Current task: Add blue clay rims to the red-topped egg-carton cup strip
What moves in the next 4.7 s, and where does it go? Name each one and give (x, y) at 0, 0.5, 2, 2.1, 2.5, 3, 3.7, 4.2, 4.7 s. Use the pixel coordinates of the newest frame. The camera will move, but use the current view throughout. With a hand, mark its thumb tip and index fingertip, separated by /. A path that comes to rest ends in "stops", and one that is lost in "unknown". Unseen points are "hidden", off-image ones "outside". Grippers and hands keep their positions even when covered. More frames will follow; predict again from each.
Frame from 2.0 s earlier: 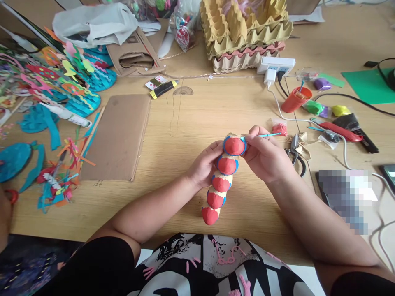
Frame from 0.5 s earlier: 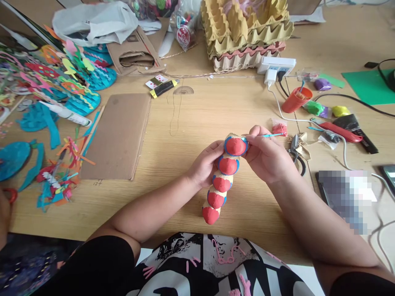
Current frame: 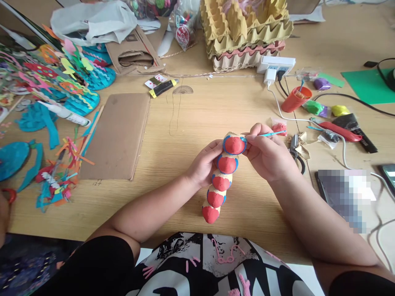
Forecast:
thin blue sculpting tool: (264, 135) (264, 135) (255, 138) (255, 138) (255, 138) (255, 139) (255, 141) (255, 142) (257, 145)
left hand: (224, 141)/(226, 149) (224, 140)/(226, 149) (220, 134)/(234, 138) (219, 134)/(231, 139) (219, 133)/(233, 136) (219, 135)/(231, 137) (218, 132)/(229, 143) (213, 130)/(228, 141) (211, 129)/(226, 138)
right hand: (244, 133)/(256, 141) (245, 133)/(255, 141) (244, 134)/(249, 141) (244, 135)/(249, 142) (243, 137)/(247, 142) (243, 137)/(247, 142) (241, 140)/(246, 144) (240, 141)/(246, 145) (237, 144)/(243, 146)

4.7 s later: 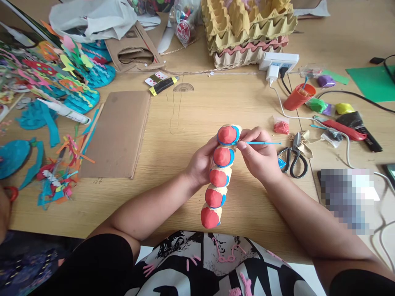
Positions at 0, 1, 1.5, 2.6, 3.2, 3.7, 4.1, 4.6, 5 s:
thin blue sculpting tool: (259, 143) (261, 149) (259, 150) (257, 154) stops
left hand: (212, 127)/(228, 137) (217, 132)/(218, 138) (220, 133)/(222, 138) (224, 132)/(223, 139) (224, 133)/(224, 139) (224, 134)/(224, 141) stops
right hand: (239, 143)/(245, 145) (235, 150)/(241, 148) (234, 149)/(239, 147) (235, 150)/(233, 150) (235, 151)/(232, 150) (235, 151)/(234, 152) stops

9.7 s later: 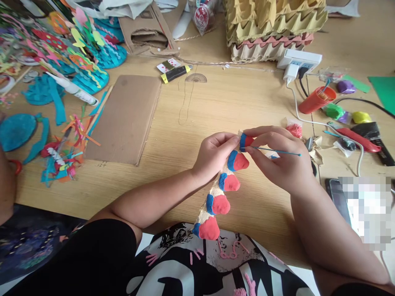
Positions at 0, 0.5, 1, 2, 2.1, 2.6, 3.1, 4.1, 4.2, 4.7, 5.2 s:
egg-carton cup strip with red and blue clay: (227, 183) (228, 183) (228, 183) (228, 169) (232, 169) (235, 172) (234, 174) (234, 176) (235, 177) (233, 180) (232, 182)
thin blue sculpting tool: (275, 150) (275, 150) (278, 148) (279, 136) (253, 146) hidden hidden hidden hidden hidden hidden
left hand: (245, 134)/(242, 142) (243, 135)/(242, 143) (243, 137)/(242, 144) (236, 125)/(237, 134) (235, 126)/(239, 134) (237, 127)/(239, 138) (237, 129)/(238, 139) (238, 130)/(239, 141) (239, 131)/(239, 142) stops
right hand: (248, 149)/(247, 150) (249, 146)/(250, 150) (249, 147)/(252, 150) (267, 122)/(261, 126) (263, 125)/(252, 133) (259, 130)/(247, 137) (257, 132)/(247, 139) (259, 130)/(244, 134) (257, 132)/(247, 136) (255, 134)/(252, 141) (252, 135)/(247, 143)

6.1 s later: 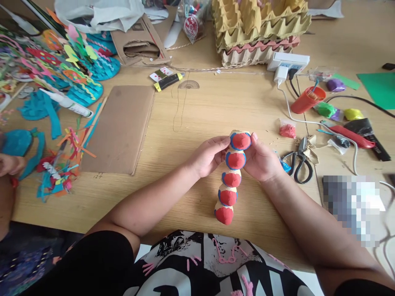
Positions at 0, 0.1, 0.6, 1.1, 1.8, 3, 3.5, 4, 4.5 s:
left hand: (231, 136)/(234, 144) (232, 137)/(235, 143) (233, 140)/(234, 145) (233, 140)/(234, 144) (235, 146)/(234, 148) (237, 149)/(232, 151) (234, 146)/(230, 152) (227, 134)/(232, 143) (225, 130)/(233, 139)
right hand: (252, 129)/(236, 136) (253, 129)/(236, 136) (248, 133)/(236, 137) (247, 132)/(237, 138) (251, 132)/(237, 136) (248, 134)/(240, 140) (248, 135)/(237, 141) (247, 137)/(237, 142) (244, 139)/(236, 145)

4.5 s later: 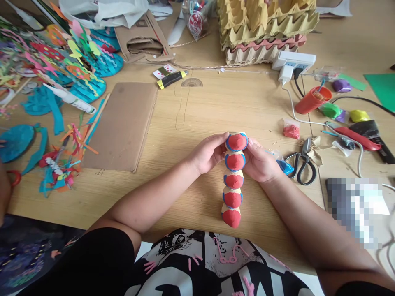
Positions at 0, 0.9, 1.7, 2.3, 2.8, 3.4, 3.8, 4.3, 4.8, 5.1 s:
egg-carton cup strip with red and blue clay: (233, 180) (234, 178) (235, 177) (235, 175) (230, 172) (222, 174) (225, 176) (229, 179) stops
thin blue sculpting tool: hidden (263, 151) (265, 148) (264, 148) (276, 142) (259, 153) (269, 148) (266, 150) stops
left hand: (229, 129)/(236, 138) (228, 129)/(233, 142) (240, 143)/(229, 149) (235, 136)/(234, 146) (226, 128)/(230, 137) (221, 123)/(234, 138) (226, 126)/(233, 137) (230, 128)/(234, 139) stops
right hand: (247, 138)/(239, 144) (242, 145)/(241, 143) (244, 143)/(243, 144) (245, 141)/(244, 142) (265, 129)/(253, 129) (244, 151)/(247, 149) (248, 145)/(252, 148) (244, 146)/(246, 146) stops

